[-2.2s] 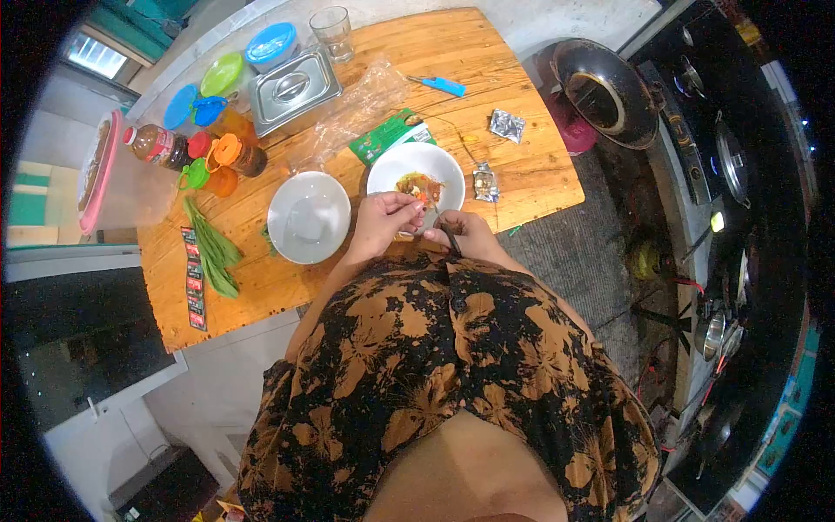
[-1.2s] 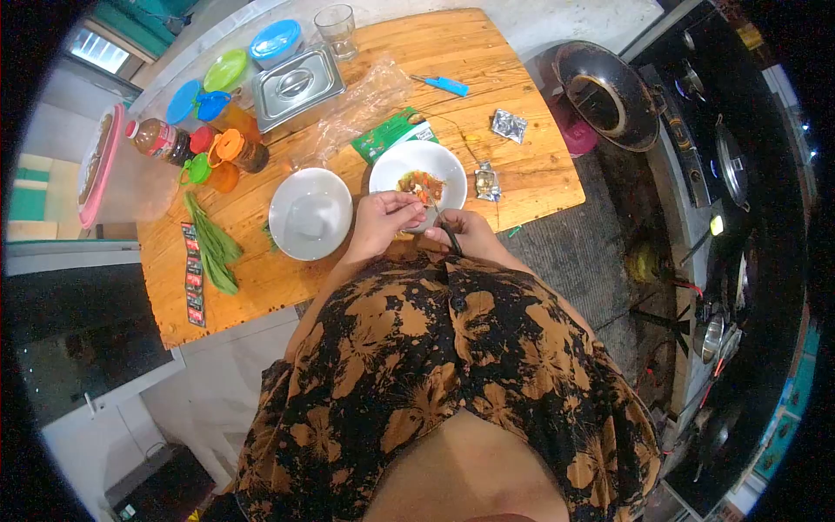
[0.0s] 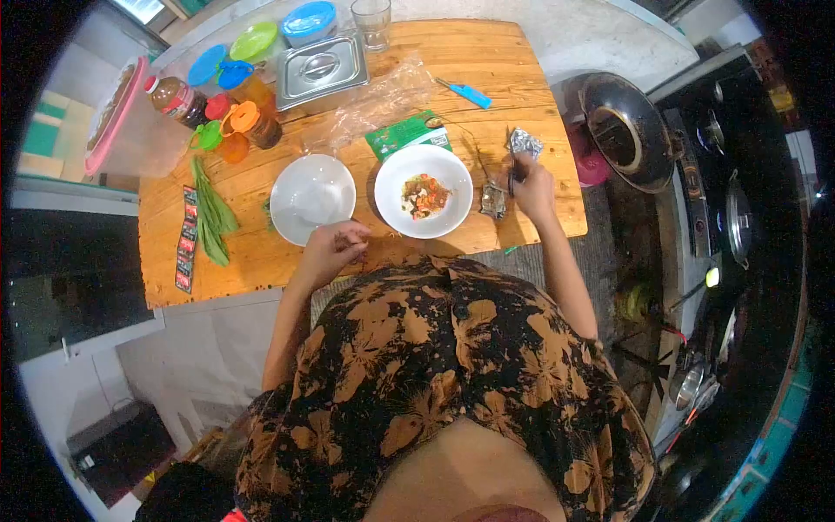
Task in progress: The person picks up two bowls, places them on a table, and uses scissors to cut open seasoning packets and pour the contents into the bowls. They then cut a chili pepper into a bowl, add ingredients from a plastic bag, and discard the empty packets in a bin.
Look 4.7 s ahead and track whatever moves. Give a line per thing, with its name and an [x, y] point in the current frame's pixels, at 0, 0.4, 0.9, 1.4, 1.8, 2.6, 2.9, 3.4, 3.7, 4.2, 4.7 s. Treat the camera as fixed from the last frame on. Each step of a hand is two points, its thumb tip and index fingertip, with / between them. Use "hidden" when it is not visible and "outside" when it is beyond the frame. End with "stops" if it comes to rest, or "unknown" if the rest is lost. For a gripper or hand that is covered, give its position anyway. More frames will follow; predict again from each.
black-handled scissors: [513, 162] [505, 129] [477, 66] [473, 132] stops
silver foil seasoning packet: [524, 144] [512, 122] [486, 61] [526, 143] [490, 134] [523, 145] [523, 145] [523, 150] [539, 156] [425, 223] [430, 210]
left hand: [364, 241]/[366, 233] [353, 255]/[354, 247] [329, 263]/[330, 255] [343, 143]/[342, 136] [344, 117]/[344, 111] [385, 247]/[390, 235] [383, 239]/[382, 233] [418, 226]/[421, 217] [378, 221]/[381, 213] [421, 216]/[422, 200] [417, 210]/[426, 203]
right hand: [497, 173]/[509, 161] [494, 121]/[501, 110] [458, 55]/[465, 56] [478, 140]/[481, 134] [482, 132]/[488, 122] [524, 165]/[531, 164] [519, 173]/[531, 181] [526, 148]/[534, 138] [556, 159]/[554, 157] [438, 203]/[440, 195] [441, 210]/[448, 203]

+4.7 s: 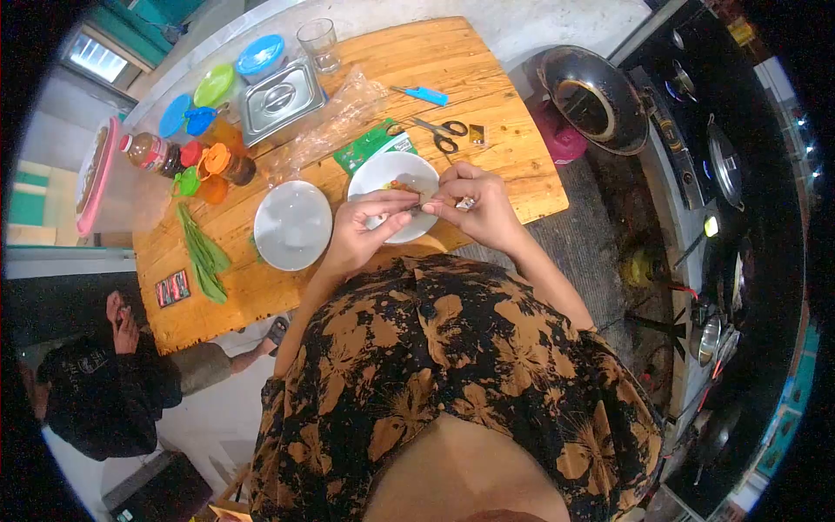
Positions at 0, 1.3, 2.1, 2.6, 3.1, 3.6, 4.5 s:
black-handled scissors: [441, 132] [451, 217] [475, 224] [463, 218] [453, 214] [446, 212] [480, 174]
silver foil seasoning packet: [420, 207] [416, 156] [438, 163] [435, 172] [429, 176] [423, 188] [288, 224]
left hand: [406, 212]/[413, 203] [426, 164]/[417, 149] [449, 173]/[444, 159] [445, 180]/[438, 164] [442, 188]/[438, 169] [438, 202]/[438, 184] [287, 221]/[285, 217]
right hand: [430, 207]/[435, 199] [443, 224]/[452, 201] [463, 228]/[470, 214] [451, 220]/[454, 209] [444, 219]/[449, 201] [448, 213]/[449, 196] [491, 184]/[511, 164]

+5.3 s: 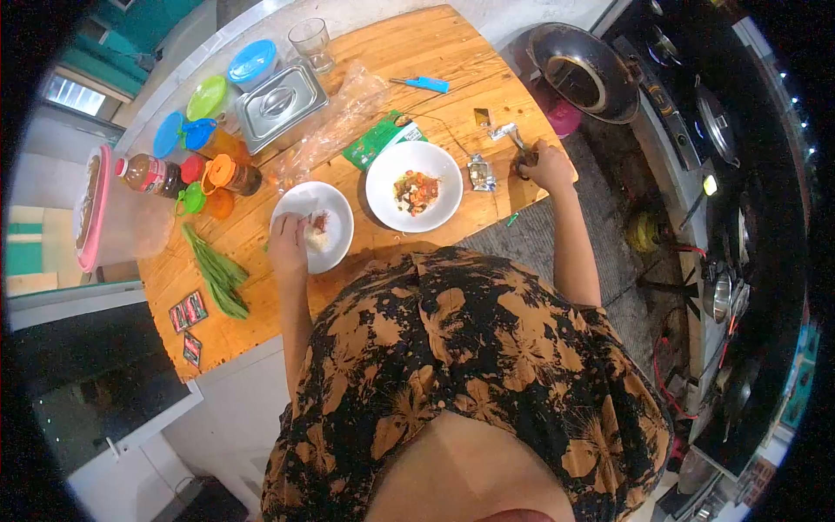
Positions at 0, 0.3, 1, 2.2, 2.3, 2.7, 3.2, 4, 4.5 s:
black-handled scissors: [523, 153] [522, 156] [545, 165] stops
silver foil seasoning packet: [308, 223] [301, 219] [288, 225] [286, 213] [320, 196] [488, 175] [498, 166] [480, 158] [480, 158]
small clear sachet of dark sauce and oil: [481, 117] [481, 117] [481, 117] [481, 117] [481, 117] [479, 111] [494, 96] [423, 193] [412, 204]
left hand: [302, 217]/[298, 212] [296, 218]/[291, 206] [294, 217]/[288, 208] [281, 206]/[280, 205] [316, 184]/[319, 183] [496, 166]/[487, 161] [496, 160]/[495, 150] [428, 196]/[432, 208] [415, 205]/[415, 216]
right hand: [524, 164]/[538, 149] [523, 148]/[529, 131] [508, 132]/[514, 122] [493, 150]/[498, 149] [489, 162]/[495, 161] [488, 106]/[504, 110] [507, 103]/[505, 99] [447, 220]/[447, 212] [430, 215]/[432, 215]

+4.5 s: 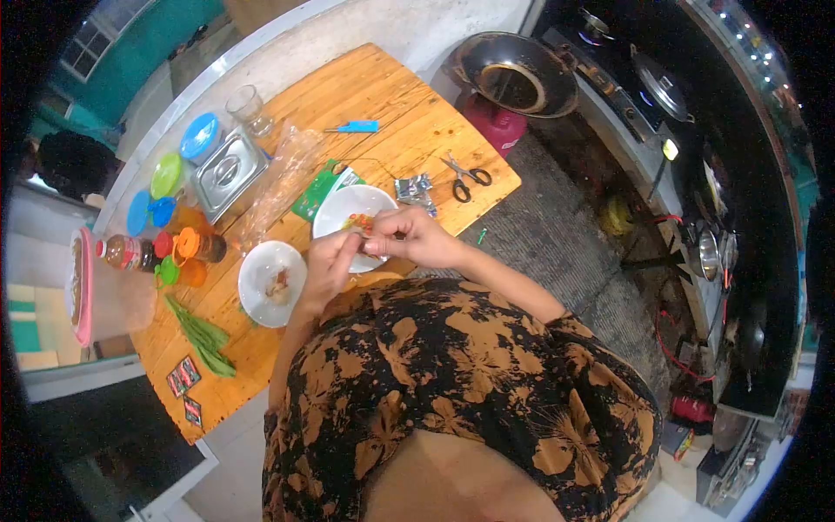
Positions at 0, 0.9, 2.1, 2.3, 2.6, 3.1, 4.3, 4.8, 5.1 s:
black-handled scissors: [465, 176] [465, 176] [402, 181] [392, 175] [390, 175] [420, 154] [445, 197] [453, 194] [453, 182]
small clear sachet of dark sauce and oil: [361, 240] [392, 240] [380, 192] [374, 191] [378, 194] [394, 193] [416, 200] [407, 203] [353, 238]
left hand: [358, 237]/[363, 248] [384, 224]/[396, 229] [369, 195]/[361, 175] [370, 199]/[354, 171] [373, 204]/[342, 171] [380, 185]/[385, 181] [406, 185]/[409, 182] [397, 188]/[401, 186] [329, 218]/[335, 213]
right hand: [371, 241]/[375, 242] [407, 242]/[399, 229] [392, 183]/[392, 177] [378, 182]/[384, 172] [378, 187]/[380, 166] [410, 179]/[414, 153] [442, 221]/[452, 194] [444, 208]/[449, 189] [441, 194]/[453, 176]

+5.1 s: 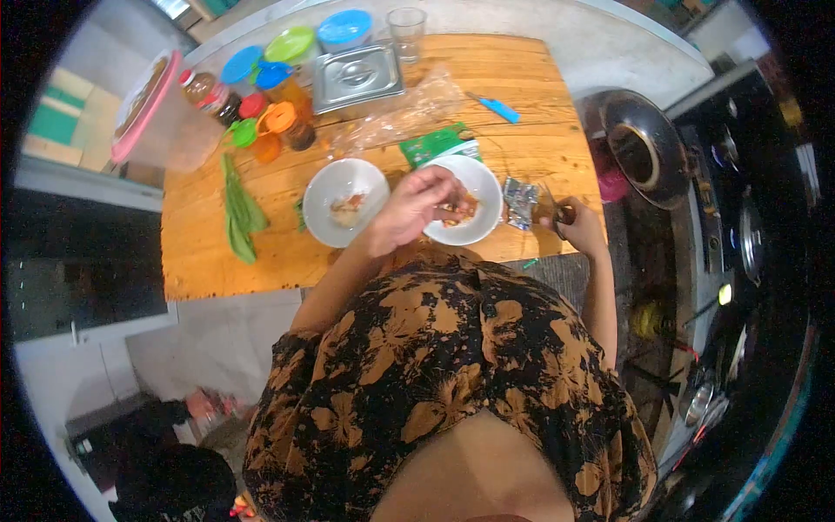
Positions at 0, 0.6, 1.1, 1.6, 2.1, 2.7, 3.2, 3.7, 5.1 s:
black-handled scissors: [558, 213] [558, 180] stops
small clear sachet of dark sauce and oil: [450, 209] [339, 209] [349, 204] [337, 198] [340, 197] [332, 196] [341, 202] [338, 199] [533, 190]
left hand: [446, 180]/[453, 180] [333, 200]/[334, 198] [344, 202]/[344, 195] [334, 195]/[333, 185] [331, 192]/[335, 183] [327, 189]/[329, 186] [334, 190]/[336, 187] [333, 189]/[335, 188] [299, 164]/[303, 152]
right hand: [543, 217]/[560, 207] [557, 189]/[570, 170] [445, 161]/[446, 152] [336, 209]/[340, 187] [345, 198]/[348, 190] [333, 201]/[336, 195] [346, 203]/[348, 195] [351, 206]/[343, 192] [530, 192]/[538, 181]

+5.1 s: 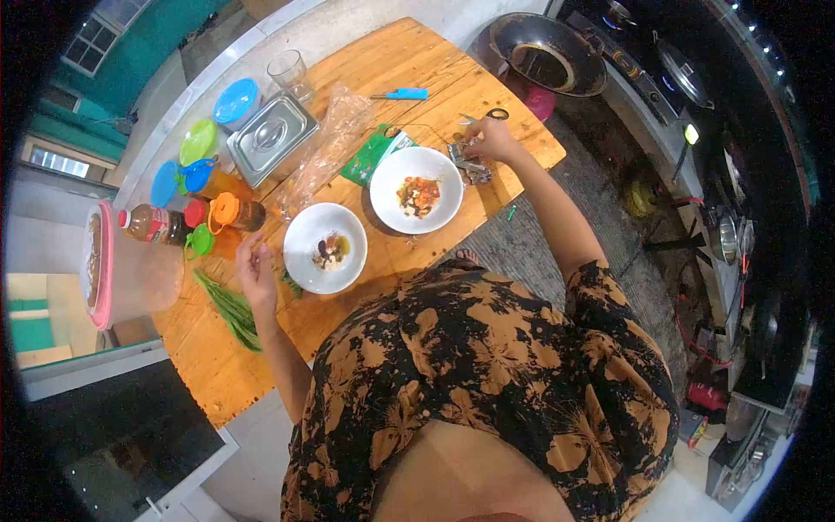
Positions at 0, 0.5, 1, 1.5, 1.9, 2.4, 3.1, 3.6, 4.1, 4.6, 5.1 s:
silver foil seasoning packet: [466, 157] [464, 159] [459, 159] [460, 206] [456, 226] [460, 239] [641, 300] [692, 277] [717, 291] [730, 319] [744, 325]
silver foil seasoning packet: [476, 171] [473, 175] [461, 171] [457, 215] [455, 232] [455, 247] [644, 301] [691, 282] [713, 296] [726, 325] [741, 330]
left hand: [261, 243]/[258, 231] [296, 231]/[293, 220] [413, 198]/[407, 182] [424, 254]/[421, 242] [452, 263]/[455, 246] [450, 272]/[452, 263] [510, 238]/[503, 220] [650, 210]/[651, 206] [715, 292]/[720, 293] [731, 316]/[735, 318] [748, 317]/[751, 319]
right hand: [467, 151]/[468, 137] [485, 186]/[466, 144] [478, 164]/[471, 155] [476, 204]/[460, 195] [476, 230]/[463, 216] [476, 240]/[472, 230] [641, 301]/[638, 299] [695, 281]/[690, 277] [712, 294]/[710, 289] [726, 321]/[724, 318] [745, 326]/[744, 323]

